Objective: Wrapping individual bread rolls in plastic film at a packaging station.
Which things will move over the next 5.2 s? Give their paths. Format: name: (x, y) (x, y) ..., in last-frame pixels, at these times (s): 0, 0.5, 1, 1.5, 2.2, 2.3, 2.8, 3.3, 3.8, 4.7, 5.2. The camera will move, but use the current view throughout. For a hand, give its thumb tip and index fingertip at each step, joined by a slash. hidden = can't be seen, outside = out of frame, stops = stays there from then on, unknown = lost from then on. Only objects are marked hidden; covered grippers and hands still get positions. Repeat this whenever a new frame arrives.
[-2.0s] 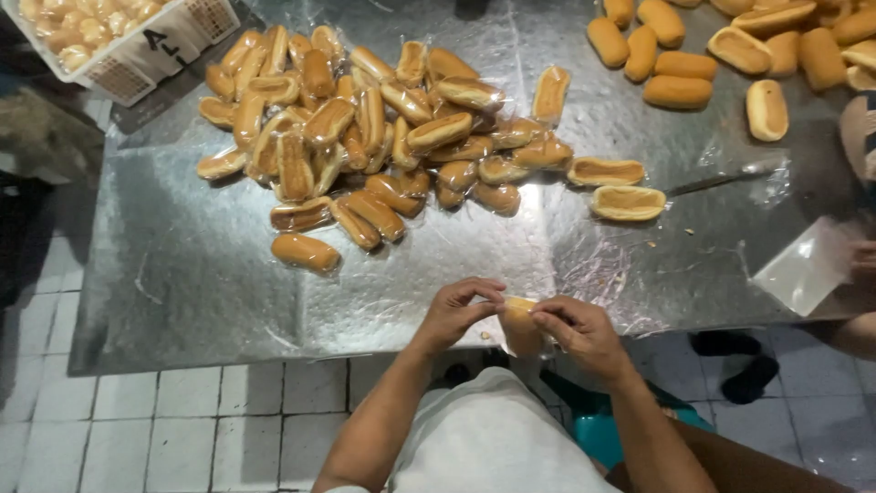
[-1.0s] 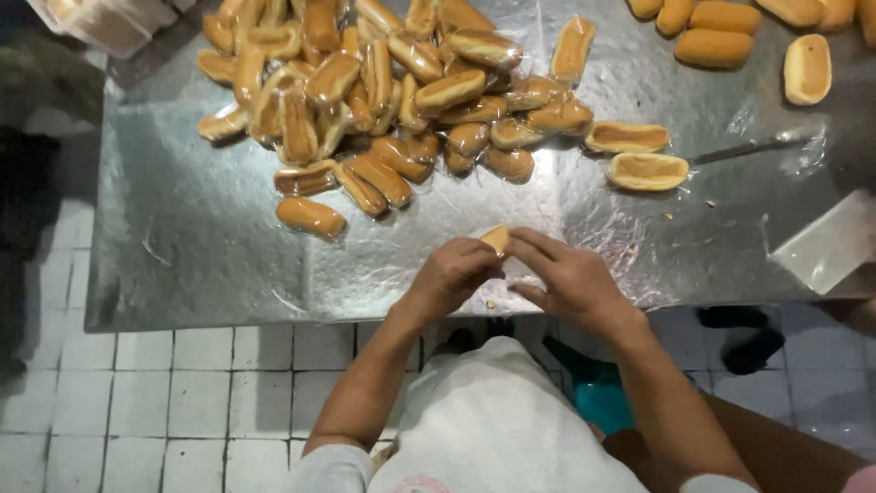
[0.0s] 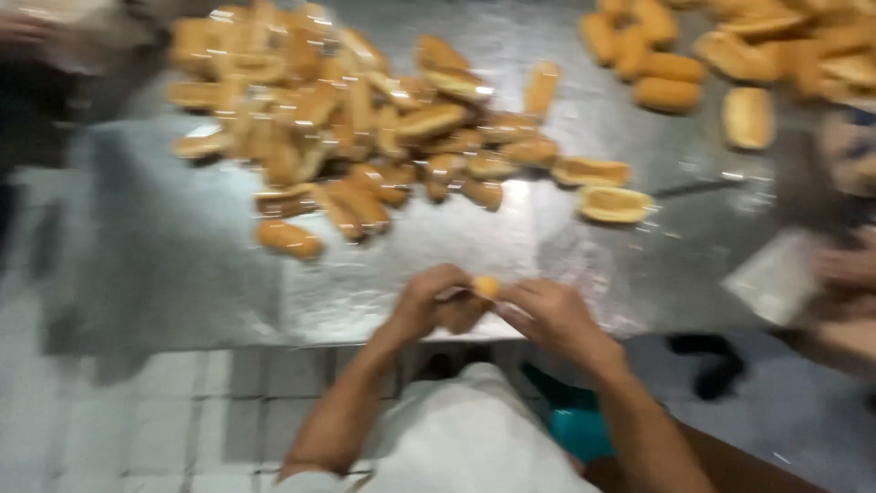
plastic-wrapped bread roll: (472, 301) (463, 306) (459, 292) (462, 294) (251, 118) (224, 98) (215, 102) stops
plastic-wrapped bread roll: (397, 175) (397, 175) (397, 175) (397, 175) (397, 175) (397, 175) (382, 185) (440, 314) (465, 308) (458, 299) (460, 314)
left hand: (476, 294)/(473, 292) (469, 317)/(466, 307) (463, 255)/(459, 252) (442, 305)/(435, 292) (380, 195)/(390, 213) (385, 178)/(396, 197) (383, 190)/(386, 199) (440, 328)/(433, 259) (461, 301)/(463, 297) stops
right hand: (500, 309)/(494, 297) (465, 323)/(476, 323) (524, 282)/(522, 253) (479, 305)/(479, 312) (531, 322)/(528, 328) (535, 324)/(531, 332) (540, 318)/(536, 322) (446, 318)/(448, 292) (482, 306)/(482, 302) (489, 323)/(495, 324) (494, 329)/(501, 328)

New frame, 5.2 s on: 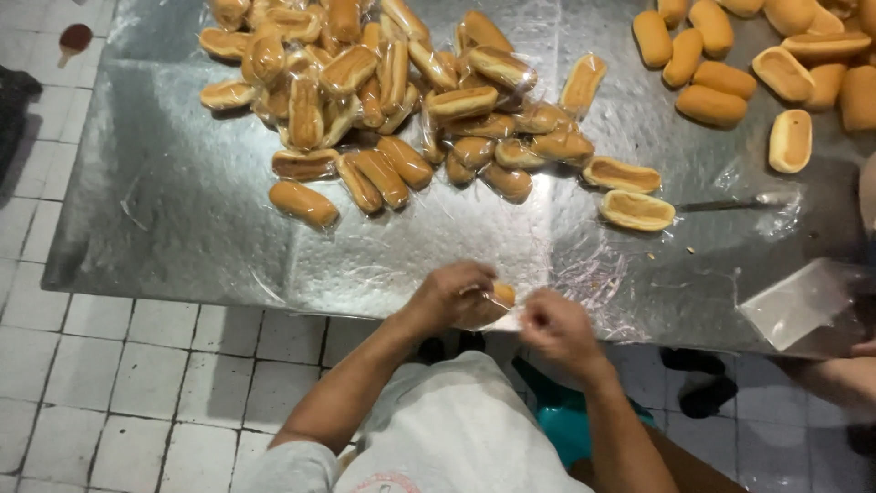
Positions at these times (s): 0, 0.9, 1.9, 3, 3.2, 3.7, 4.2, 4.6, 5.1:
plastic-wrapped bread roll: (490, 303) (495, 296) (147, 52) (130, 46) stops
plastic-wrapped bread roll: (383, 178) (383, 178) (389, 184) (190, 83) (174, 108) stops
plastic-wrapped bread roll: (472, 151) (472, 151) (472, 151) (472, 151) (472, 151) (472, 156) (492, 259) (498, 267) (505, 297)
left hand: (492, 291)/(492, 288) (485, 342)/(499, 302) (397, 187)/(395, 189) (472, 196)/(459, 187) (481, 154)/(444, 141) (476, 157)/(467, 154) (496, 217)/(486, 179) (507, 274)/(513, 211) (489, 330)/(516, 288)
right hand: (517, 323)/(525, 323) (501, 316)/(505, 321) (595, 344)/(592, 348) (557, 278)/(552, 281) (581, 315)/(580, 318) (609, 354)/(608, 357) (500, 273)/(507, 256) (534, 260)/(541, 231) (520, 301)/(514, 292)

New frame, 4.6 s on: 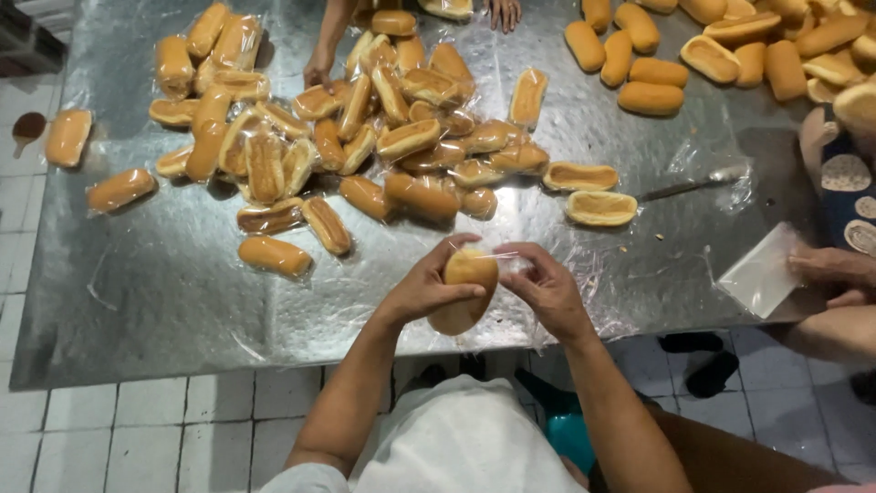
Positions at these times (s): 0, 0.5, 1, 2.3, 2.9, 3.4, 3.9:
plastic-wrapped bread roll: (464, 290) (475, 319) (466, 332) (475, 327) (467, 291) (449, 286) (470, 303)
left hand: (475, 295)/(470, 233) (464, 354)/(484, 308) (449, 334)/(447, 327) (479, 335)/(467, 324) (472, 254)/(472, 253) (451, 252)/(453, 255) (470, 252)/(475, 259)
right hand: (497, 277)/(500, 247) (492, 319)/(485, 312) (478, 341)/(473, 336) (475, 340)/(477, 333) (512, 319)/(520, 258) (462, 293)/(466, 285) (497, 287)/(501, 291)

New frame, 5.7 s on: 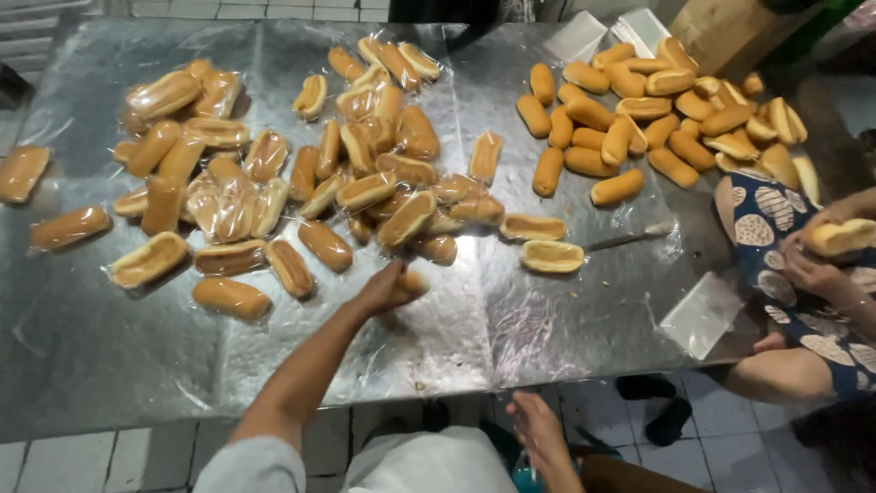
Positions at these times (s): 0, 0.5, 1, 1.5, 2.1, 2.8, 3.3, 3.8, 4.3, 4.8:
plastic-wrapped bread roll: (404, 285) (425, 377) (409, 378) (431, 385) (422, 398) (410, 342) (409, 370) (233, 175) (209, 144) (209, 144)
plastic-wrapped bread roll: (407, 219) (407, 219) (407, 219) (407, 219) (407, 219) (407, 219) (407, 219) (407, 219) (407, 233) (404, 306)
left hand: (408, 272)/(408, 273) (434, 374)/(440, 336) (410, 367)/(410, 359) (421, 379)/(421, 376) (429, 384)/(429, 374) (407, 309)/(403, 310) (404, 384)/(406, 362) (402, 271)/(376, 254) (416, 263)/(406, 244) (412, 321)/(415, 311)
right hand: (519, 392)/(514, 399) (436, 352)/(433, 346) (436, 374)/(433, 367) (449, 394)/(447, 392) (425, 405)/(438, 402) (443, 322)/(445, 321) (437, 372)/(438, 370) (499, 426)/(516, 442) (516, 417)/(518, 406) (435, 339)/(435, 337)

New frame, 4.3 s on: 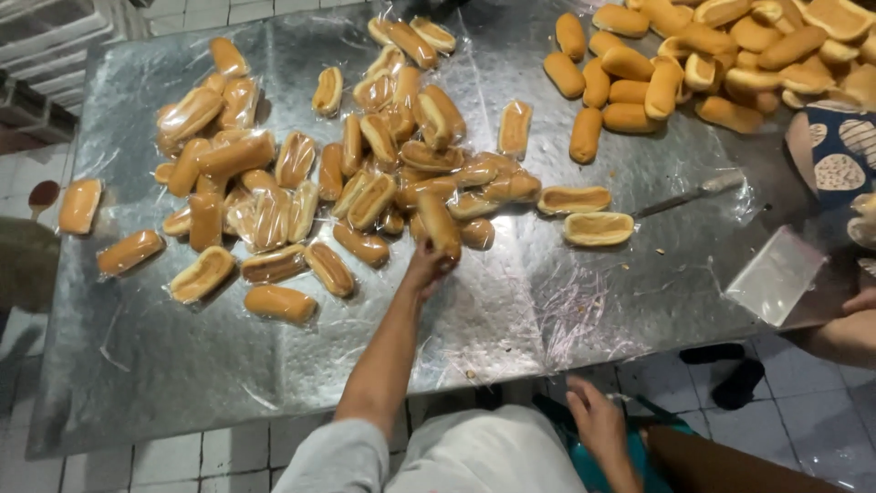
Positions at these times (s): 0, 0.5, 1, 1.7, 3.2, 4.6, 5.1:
plastic-wrapped bread roll: (438, 227) (444, 310) (483, 422) (463, 395) (466, 375) (398, 144) (398, 144)
left hand: (451, 253)/(439, 234) (454, 315)/(456, 304) (490, 400)/(491, 383) (473, 377)/(473, 374) (454, 340)/(451, 339) (402, 278)/(393, 278) (374, 237)/(376, 247)
right hand: (572, 400)/(573, 389) (479, 333)/(480, 331) (509, 399)/(502, 397) (502, 390)/(501, 382) (577, 332)/(587, 329) (555, 391)/(564, 383) (562, 416)/(569, 406)

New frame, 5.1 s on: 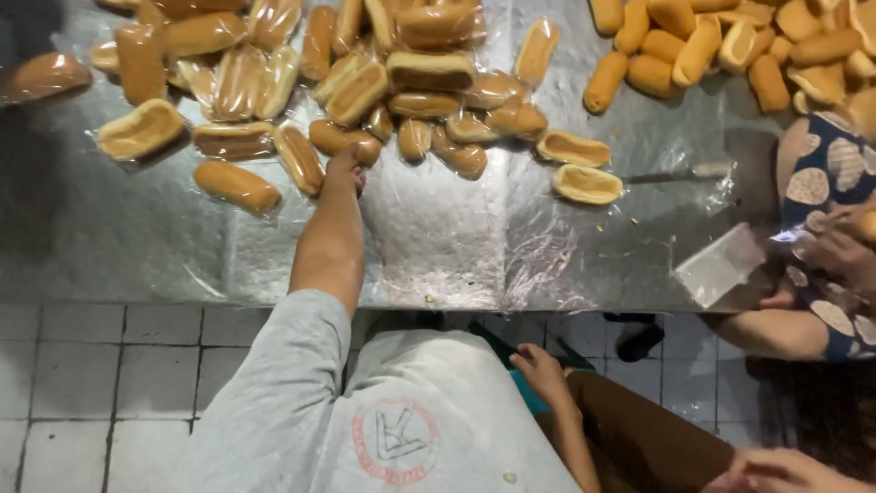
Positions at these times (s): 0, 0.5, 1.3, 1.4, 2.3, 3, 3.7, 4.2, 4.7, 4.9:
plastic-wrapped bread roll: (345, 141) (398, 197) (460, 288) (470, 283) (489, 333) (458, 323) (362, 213) hidden hidden hidden
plastic-wrapped bread roll: hidden hidden hidden hidden hidden (345, 249) (345, 249) (376, 231) (451, 308) (481, 335)
left hand: (359, 139)/(359, 152) (402, 187)/(393, 180) (445, 261)/(445, 248) (456, 262)/(457, 245) (466, 298)/(466, 290) (458, 232)/(454, 233) (334, 224)/(333, 215) (386, 253)/(366, 219) (455, 323)/(446, 249) (466, 316)/(461, 308)
right hand: (513, 356)/(519, 348) (519, 320)/(525, 308) (481, 264)/(479, 262) (484, 265)/(482, 262) (455, 312)/(471, 310) (487, 254)/(486, 251) (500, 273)/(499, 275) (476, 280)/(483, 274) (460, 308)/(452, 299) (480, 302)/(475, 296)

